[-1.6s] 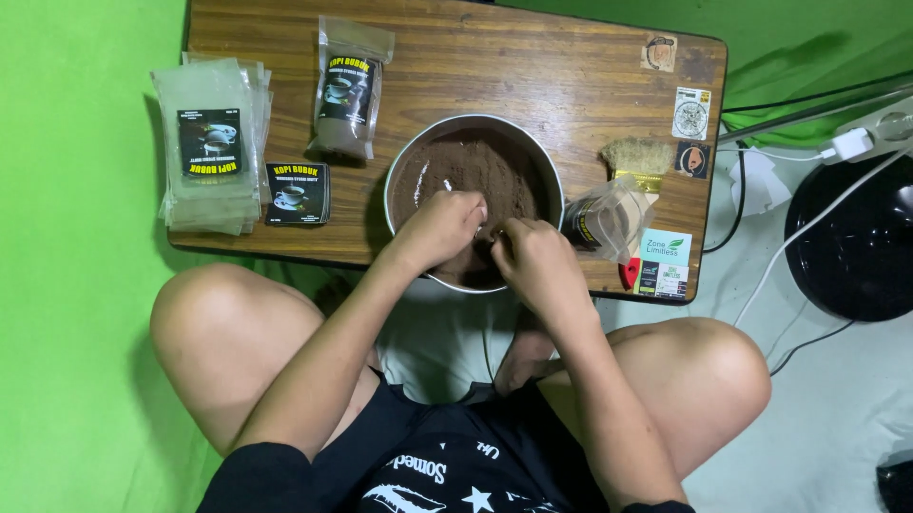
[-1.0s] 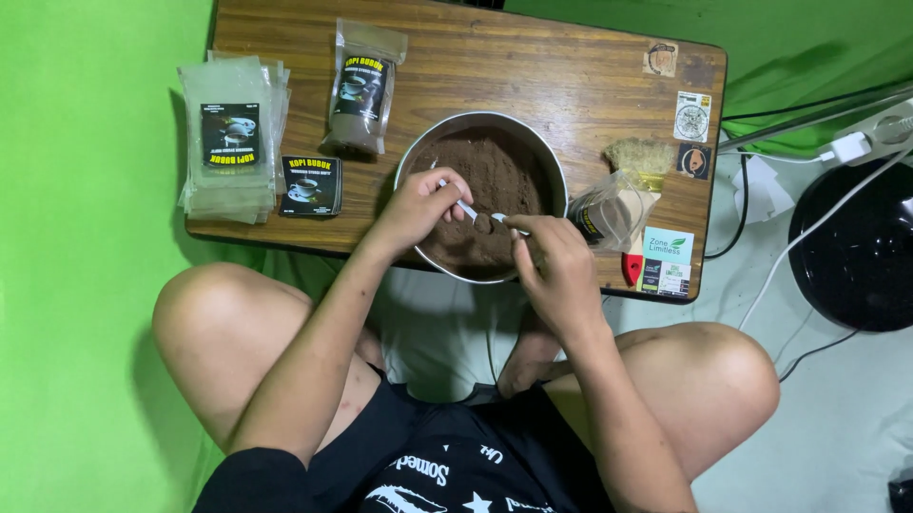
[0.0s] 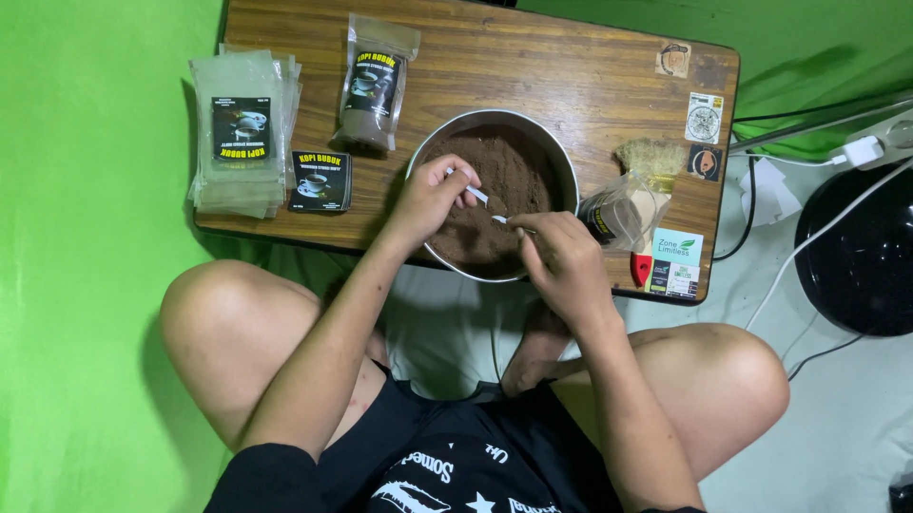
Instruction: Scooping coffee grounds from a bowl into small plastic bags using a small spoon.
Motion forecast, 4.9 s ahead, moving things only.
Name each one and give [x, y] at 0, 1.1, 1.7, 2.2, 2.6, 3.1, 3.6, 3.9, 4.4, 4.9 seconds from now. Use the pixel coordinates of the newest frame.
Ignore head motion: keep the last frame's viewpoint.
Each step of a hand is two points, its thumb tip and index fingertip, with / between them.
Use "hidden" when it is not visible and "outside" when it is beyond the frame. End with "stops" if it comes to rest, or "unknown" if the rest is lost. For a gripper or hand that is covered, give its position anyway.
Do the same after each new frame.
small white plastic spoon: [472, 191] [474, 201] [464, 195] [459, 193] [462, 196] [486, 181] [568, 178] [533, 180] [508, 199] [489, 212]
small white plastic spoon: [505, 221] [505, 211] [515, 238] [521, 254] stops
open clear coffee pouch with black label: [618, 217] [618, 217] [618, 217] [618, 217] [618, 217] [588, 216] [586, 208] [610, 211] [617, 195] [616, 200]
left hand: [468, 174]/[479, 184] [469, 183]/[480, 194] [461, 175]/[472, 187] [454, 177]/[466, 187] [458, 181]/[470, 191] [481, 163]/[492, 176] [550, 188]/[566, 177] [517, 175]/[531, 177] [498, 189]/[510, 197] [485, 205]/[490, 211]
right hand: [523, 232]/[512, 222] [531, 226]/[513, 214] [527, 256]/[520, 247] [506, 273]/[513, 243] [588, 299]/[613, 275] [550, 221]/[593, 171] [550, 214]/[585, 169] [566, 221]/[654, 155] [574, 211]/[624, 144] [573, 215]/[660, 148]

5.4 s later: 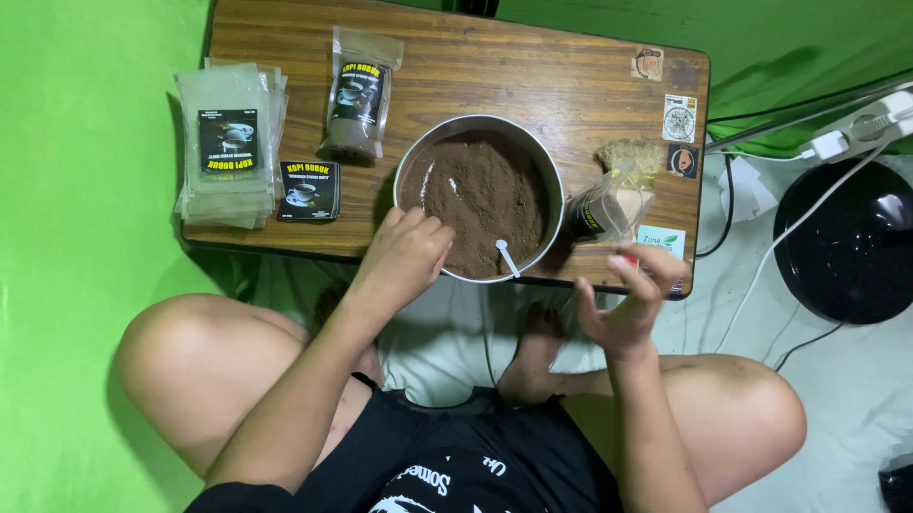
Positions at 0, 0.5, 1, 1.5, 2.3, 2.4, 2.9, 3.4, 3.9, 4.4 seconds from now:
small white plastic spoon: [460, 201] [450, 186] [442, 174] [460, 185] hidden hidden hidden hidden [457, 229] [448, 209]
small white plastic spoon: [509, 258] [491, 257] [475, 197] [473, 173] [472, 266] [471, 252] [474, 155] [476, 195] [478, 228] [477, 234]
left hand: [445, 239]/[444, 242] [462, 259]/[460, 263] [436, 174]/[448, 171] [459, 207]/[466, 200] [454, 264]/[459, 267] [449, 248]/[456, 249] [457, 191]/[460, 189] [461, 197]/[462, 199] [451, 214]/[462, 225] [443, 198]/[458, 201]
right hand: [574, 281]/[614, 253] [497, 285]/[494, 278] [486, 220]/[480, 207] [478, 206]/[478, 191] [482, 270]/[483, 266] [479, 257]/[476, 253] [482, 185]/[479, 169] [485, 215]/[484, 211] [496, 242]/[489, 233] [508, 242]/[493, 234]

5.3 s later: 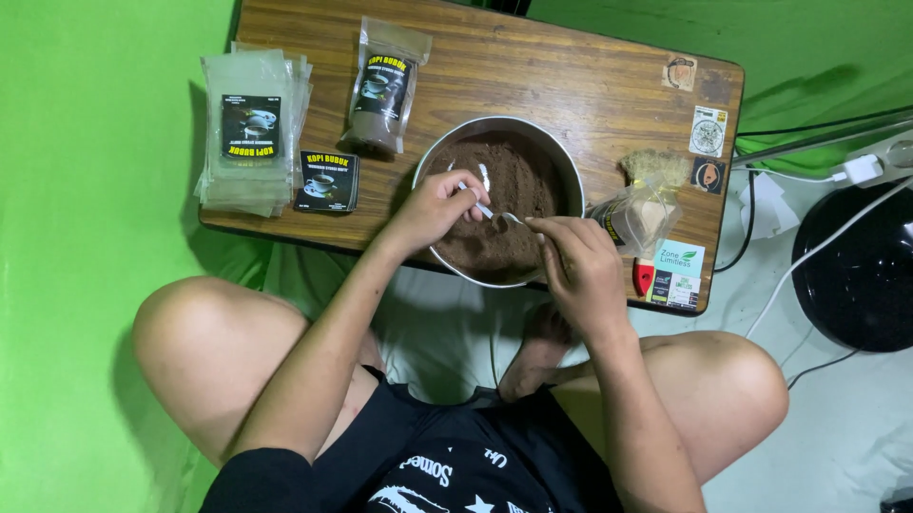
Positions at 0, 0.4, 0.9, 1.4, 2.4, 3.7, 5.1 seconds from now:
small white plastic spoon: [482, 208] [482, 214] [480, 205] [480, 204] [480, 216] [480, 201] [533, 183]
small white plastic spoon: [518, 221] [508, 226] [518, 233] [508, 230] [510, 227] [512, 259] [512, 259]
open clear coffee pouch with black label: [631, 221] [631, 221] [631, 221] [631, 221] [631, 221] [631, 221] [598, 211]
left hand: [475, 196]/[489, 201] [476, 199]/[487, 207] [474, 193]/[487, 199] [476, 193]/[488, 198] [477, 204]/[488, 212] [477, 189]/[490, 196] [523, 176]/[539, 180]
right hand: [544, 230]/[530, 220] [526, 237]/[515, 226] [532, 238]/[528, 233] [527, 238]/[519, 230] [530, 239]/[518, 230] [608, 276]/[682, 256] [576, 207]/[598, 168]

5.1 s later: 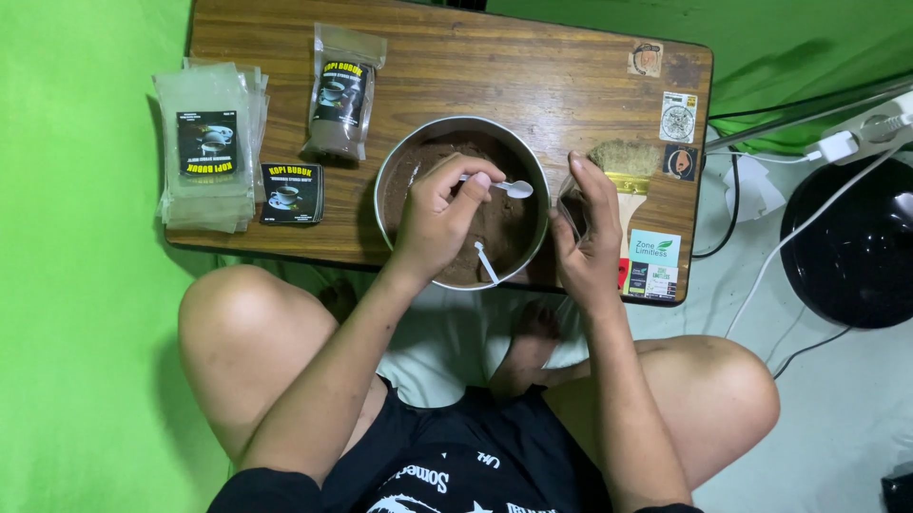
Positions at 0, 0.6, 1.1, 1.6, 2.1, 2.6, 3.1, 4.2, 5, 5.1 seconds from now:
small white plastic spoon: [499, 185] hidden hidden hidden hidden [439, 157] [449, 199] [452, 205] [434, 194] [435, 194]
small white plastic spoon: [486, 262] [486, 262] [486, 262] [485, 257] [484, 253] [476, 176] [480, 190] [485, 215] [459, 225] [458, 224]
open clear coffee pouch with black label: [573, 208] [586, 215] stops
left hand: [488, 178]/[505, 181] [466, 206]/[472, 206] [462, 214]/[456, 222] [440, 218]/[438, 219] [444, 229]/[441, 232] [443, 177]/[448, 163] [456, 218]/[453, 215] [444, 191]/[451, 199] [428, 178]/[439, 188] [425, 179]/[438, 189]
right hand: [550, 204]/[571, 162] [568, 200]/[589, 167] [616, 218]/[635, 161] [485, 227]/[461, 190] [489, 282]/[494, 274] [490, 209]/[479, 190] [485, 210]/[483, 202] [504, 231]/[491, 216] [486, 234]/[470, 222] [489, 232]/[471, 219]

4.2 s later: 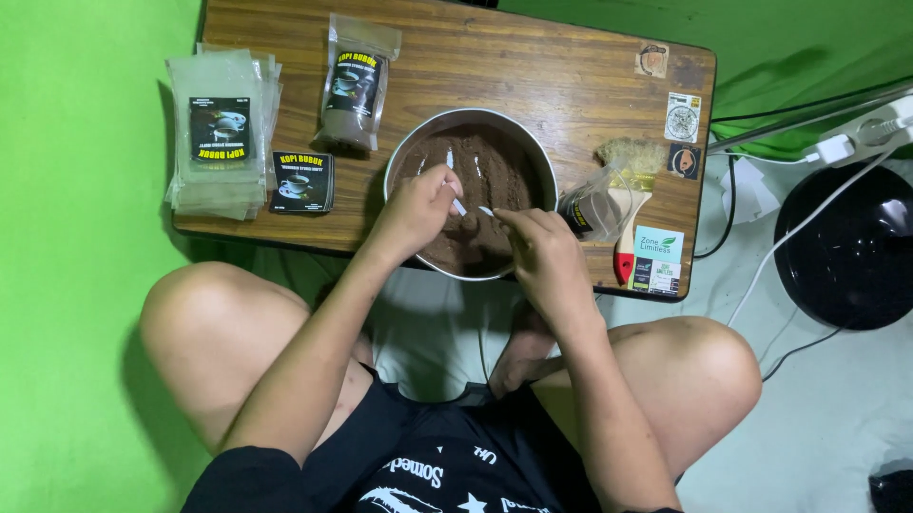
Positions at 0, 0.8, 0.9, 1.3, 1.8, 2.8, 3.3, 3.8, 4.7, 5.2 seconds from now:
small white plastic spoon: [458, 205] [442, 194] [442, 194] [440, 199] [445, 204] [442, 201] [445, 202] [452, 206] [465, 191] [523, 183]
small white plastic spoon: [491, 214] [465, 221] [464, 220] [467, 215] [469, 211] [471, 232] [466, 228] [492, 225] [497, 243] [497, 243]
open clear coffee pouch with black label: [598, 209] [598, 209] [598, 209] [598, 209] [598, 209] [598, 209] [598, 209] [598, 209] [598, 209] [549, 205]
left hand: [451, 191]/[458, 200] [436, 178]/[446, 188] [433, 179]/[445, 189] [435, 182]/[445, 192] [440, 188]/[450, 199] [437, 185]/[447, 194] [440, 187]/[450, 199] [448, 190]/[454, 201] [458, 177]/[469, 186] [512, 165]/[523, 176]
right hand: [509, 230]/[496, 215] [491, 232]/[476, 220] [495, 229]/[477, 217] [499, 227]/[481, 212] [501, 226]/[482, 212] [498, 244]/[484, 233] [498, 239]/[483, 228] [515, 241]/[504, 229] [565, 224]/[670, 159] [524, 220]/[540, 174]

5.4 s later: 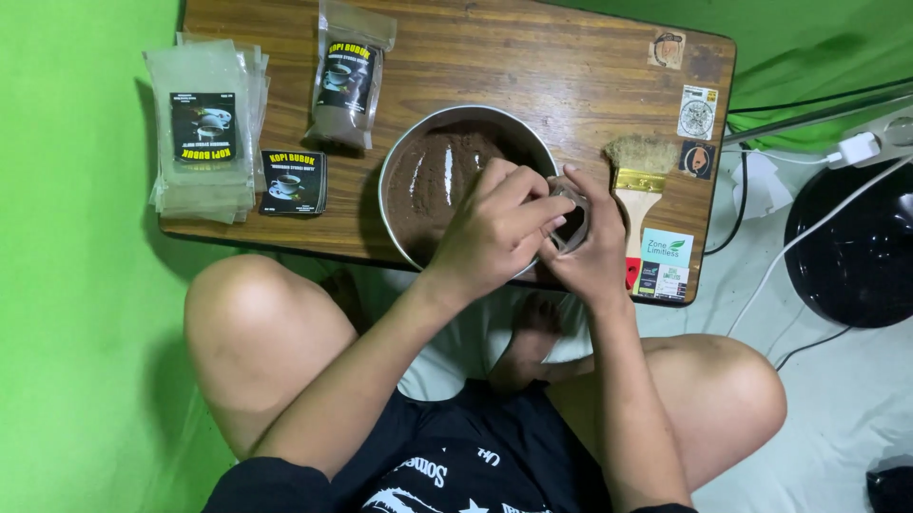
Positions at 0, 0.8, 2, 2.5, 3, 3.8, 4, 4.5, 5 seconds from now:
small white plastic spoon: [556, 221] [477, 188] hidden hidden [453, 216] [449, 217] [447, 217] [445, 218] hidden
small white plastic spoon: [514, 270] [514, 270] [514, 270] [514, 270] [514, 270] [514, 270] [514, 270] [498, 241] [489, 214]
open clear coffee pouch with black label: [568, 217] [639, 237] [626, 215] [622, 233] stops
left hand: [560, 208]/[568, 208] [467, 180]/[477, 184] [469, 202]/[473, 201] [454, 221]/[457, 216] [471, 229]/[468, 178] [439, 144]/[461, 83] [527, 238]/[520, 156] [441, 237]/[423, 224] [428, 181]/[426, 181]
right hand: [535, 224]/[569, 168] [611, 221]/[693, 171] [578, 212]/[669, 147] [799, 263]/[836, 149] [742, 258]/[663, 149] [451, 237]/[459, 125] [507, 143]/[542, 85] [504, 269]/[518, 256] [497, 241]/[497, 232]

